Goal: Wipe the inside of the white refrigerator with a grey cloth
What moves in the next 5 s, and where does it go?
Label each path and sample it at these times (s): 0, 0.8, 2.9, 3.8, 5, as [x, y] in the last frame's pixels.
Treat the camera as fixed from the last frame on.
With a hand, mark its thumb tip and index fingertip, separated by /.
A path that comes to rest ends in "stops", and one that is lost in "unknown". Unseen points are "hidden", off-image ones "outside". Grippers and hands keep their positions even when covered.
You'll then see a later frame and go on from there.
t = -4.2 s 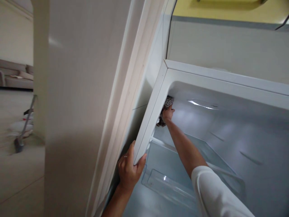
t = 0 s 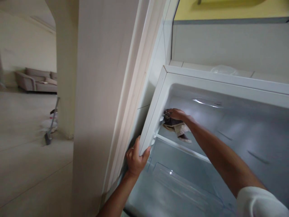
grey patterned cloth: [176, 125] [201, 131] [189, 135] [167, 123] hidden
right hand: [170, 115]/[166, 112] [215, 129]/[217, 122] [187, 125]/[186, 128] [184, 105]/[179, 102] unknown

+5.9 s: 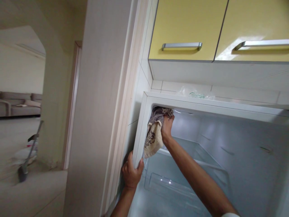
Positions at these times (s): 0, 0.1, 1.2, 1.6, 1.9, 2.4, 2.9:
grey patterned cloth: hidden [157, 129] outside hidden hidden hidden hidden
left hand: [141, 158]/[133, 151] [140, 158]/[133, 151] [140, 160]/[132, 153] outside unknown

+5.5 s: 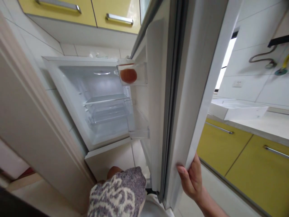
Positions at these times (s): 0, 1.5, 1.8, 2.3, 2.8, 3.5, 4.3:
grey patterned cloth: hidden hidden hidden [94, 187] [93, 160] [127, 138] [157, 118]
white upper refrigerator door: [169, 105] [100, 89] [105, 94] [108, 94] [92, 95] stops
right hand: [179, 167]/[189, 147] [78, 154]/[70, 144] [79, 140]/[71, 134] [82, 136]/[75, 129] [99, 150]/[92, 137] [129, 137]/[133, 125] [157, 114]/[158, 110]

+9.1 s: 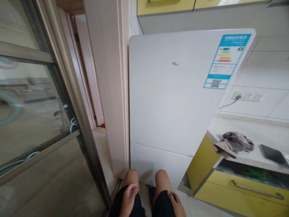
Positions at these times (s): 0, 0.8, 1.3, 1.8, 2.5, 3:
white upper refrigerator door: [175, 92] [175, 92] [175, 92] [175, 86] [162, 91] [163, 95]
left hand: [137, 187]/[139, 187] [136, 174]/[137, 176] [128, 127]/[130, 124] [132, 121]/[131, 121] [133, 128]/[130, 129] [134, 135]/[127, 138]
right hand: [169, 191]/[171, 192] [171, 192]/[169, 194] [172, 194]/[170, 196] [173, 195]/[168, 198] [195, 175]/[193, 173] [223, 137]/[241, 127]

